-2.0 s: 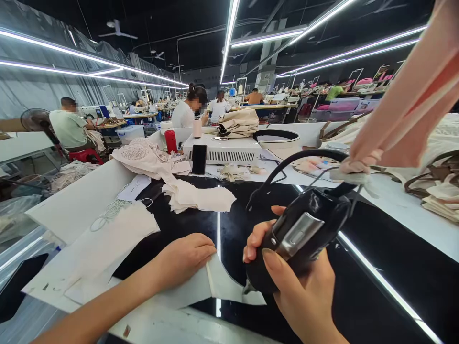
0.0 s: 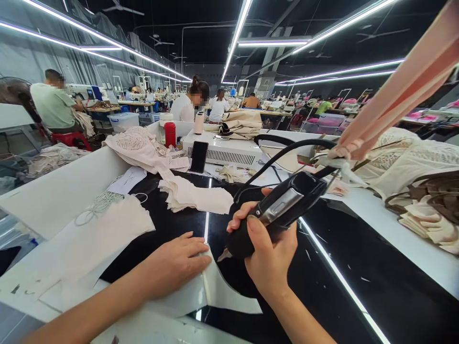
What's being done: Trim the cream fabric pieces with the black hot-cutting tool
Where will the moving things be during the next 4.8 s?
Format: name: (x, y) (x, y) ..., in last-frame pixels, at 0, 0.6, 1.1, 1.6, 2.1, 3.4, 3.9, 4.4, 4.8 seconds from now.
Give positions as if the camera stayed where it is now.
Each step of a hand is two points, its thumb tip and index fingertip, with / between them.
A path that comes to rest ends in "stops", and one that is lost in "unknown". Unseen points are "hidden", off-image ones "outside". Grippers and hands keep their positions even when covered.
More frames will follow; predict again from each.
black hot-cutting tool: (276, 212) (289, 227) (301, 241) hidden hidden (325, 257) (359, 229) (382, 253) (382, 253)
cream fabric piece: (201, 291) (201, 291) (201, 292) (189, 271) (186, 271) (181, 274) (192, 281) (210, 237) (204, 194)
left hand: (203, 264)/(210, 264) (206, 276)/(211, 278) (200, 277)/(211, 282) (216, 286)/(222, 287) (217, 301)/(226, 300) (217, 300)/(228, 300) (219, 276)/(217, 277) (212, 203)/(215, 203) (192, 175)/(190, 170)
right hand: (243, 211)/(258, 204) (241, 218)/(254, 214) (244, 226)/(258, 223) (285, 244)/(301, 220) (284, 256)/(301, 241) (247, 231)/(261, 229) (294, 248)/(330, 227) (212, 249)/(201, 247) (224, 187)/(219, 186)

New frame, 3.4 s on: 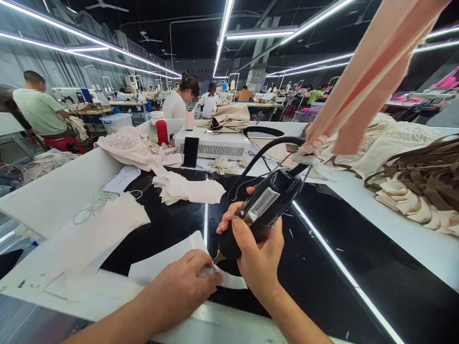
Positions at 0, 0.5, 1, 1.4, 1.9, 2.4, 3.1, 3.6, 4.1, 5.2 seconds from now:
black hot-cutting tool: (262, 210) (295, 192) (302, 208) stops
cream fabric piece: (176, 258) (187, 265) (202, 224) (197, 187) (191, 187) stops
cream fabric piece: (100, 232) (100, 232) (100, 232) (100, 232) (100, 232) (108, 230) (46, 266) hidden (55, 254) hidden
left hand: (211, 279)/(221, 278) (213, 259)/(212, 261) (203, 194)/(206, 193) (184, 170)/(183, 165) (152, 184)/(149, 181) (134, 203)/(130, 199) (122, 192)/(128, 186) (131, 196)/(138, 187) unknown
right hand: (230, 212)/(242, 210) (271, 223)/(300, 203) (204, 235)/(195, 235) (215, 178)/(211, 178) (207, 188)/(201, 185) (196, 209)/(189, 211) (176, 240)/(170, 245) (137, 228)/(143, 229) (132, 200)/(134, 199) (126, 234)/(139, 226)

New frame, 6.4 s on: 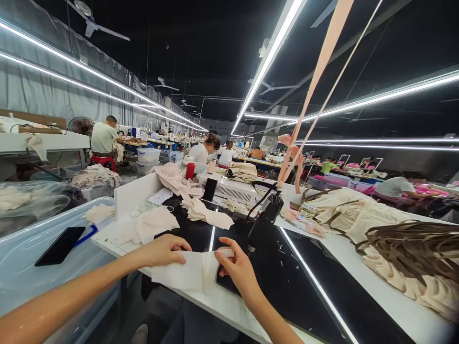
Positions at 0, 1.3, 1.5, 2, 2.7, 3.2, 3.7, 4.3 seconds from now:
black hot-cutting tool: (264, 226) (268, 213) (269, 212) (260, 218) (253, 215) stops
cream fabric piece: (192, 270) (195, 253) stops
left hand: (184, 263)/(191, 256) (213, 283)/(220, 274) (219, 289)/(223, 276) (225, 280)/(222, 286) (227, 276)/(224, 283) (223, 273)/(227, 281) (223, 277)/(225, 284) (223, 276)/(225, 285)

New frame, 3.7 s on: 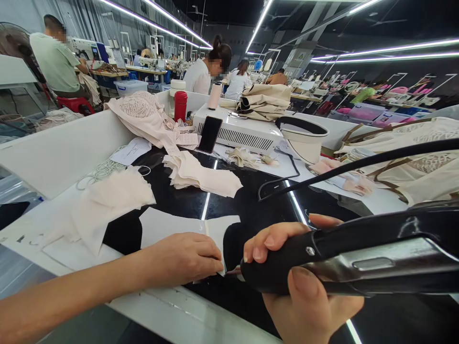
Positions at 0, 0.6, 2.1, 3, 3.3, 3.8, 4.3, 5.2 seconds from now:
black hot-cutting tool: (355, 258) (366, 254) (369, 264) (354, 223) (361, 224) (359, 227) (362, 229) (369, 233)
cream fabric piece: (183, 230) (184, 230) (184, 232) (168, 249) stops
left hand: (219, 270)/(222, 275) (220, 271)/(221, 277) (216, 279)/(222, 277) (232, 274)/(241, 261) (231, 273)/(240, 261) (231, 271)/(240, 263) (228, 269)/(239, 263) (228, 267)/(239, 264)
right hand: (293, 256)/(314, 219) (303, 251)/(321, 217) (296, 262)/(314, 226) (304, 217)/(325, 212) (309, 218)/(332, 206) (307, 221)/(328, 206) (308, 222)/(332, 208) (312, 226)/(331, 218)

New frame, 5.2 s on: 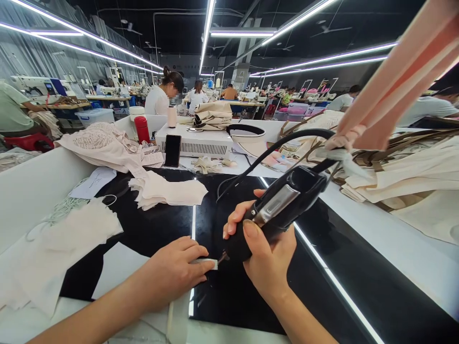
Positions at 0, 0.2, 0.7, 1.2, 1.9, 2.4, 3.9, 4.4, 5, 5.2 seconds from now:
black hot-cutting tool: (276, 208) (272, 216) (275, 217) (278, 218) (277, 216) (274, 212) (268, 214) (269, 223) (275, 222) (279, 228)
left hand: (205, 273)/(214, 267) (206, 272)/(214, 265) (201, 274)/(205, 270) (192, 273)/(200, 281) (190, 273)/(199, 285) (186, 273)/(206, 278) (188, 274)/(206, 278) (188, 272)/(207, 277) (188, 273)/(205, 274) (175, 274)/(195, 265)
right hand: (238, 214)/(251, 204) (238, 220)/(253, 201) (236, 221)/(253, 202) (240, 221)/(256, 203) (240, 219)/(257, 201) (236, 216)/(254, 200) (231, 217)/(249, 199) (229, 229)/(245, 207) (237, 225)/(253, 206) (237, 230)/(255, 210)

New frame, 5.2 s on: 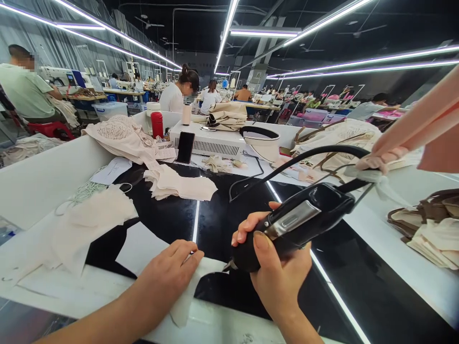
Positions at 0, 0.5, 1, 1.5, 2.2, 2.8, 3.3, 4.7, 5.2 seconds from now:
black hot-cutting tool: (293, 225) (297, 234) (302, 241) (278, 216) (274, 215) (267, 213) (262, 209) (292, 235) (291, 235)
cream fabric piece: (158, 258) (160, 257) (164, 257) (166, 257) (171, 264) (173, 265) (176, 266) (180, 261) (175, 259)
left hand: (183, 261)/(202, 255) (177, 267)/(196, 274) (207, 288)/(204, 274) (218, 306)/(212, 271) (229, 314)/(218, 281) (231, 313)/(221, 282) (223, 309)/(223, 286) (178, 259)/(178, 255) (211, 290)/(215, 287)
right hand: (250, 223)/(269, 208) (252, 232)/(273, 215) (251, 241)/(273, 219) (239, 218)/(258, 201) (233, 217)/(252, 200) (229, 217)/(243, 215) (224, 214)/(240, 209) (247, 242)/(262, 217) (249, 243)/(262, 217)

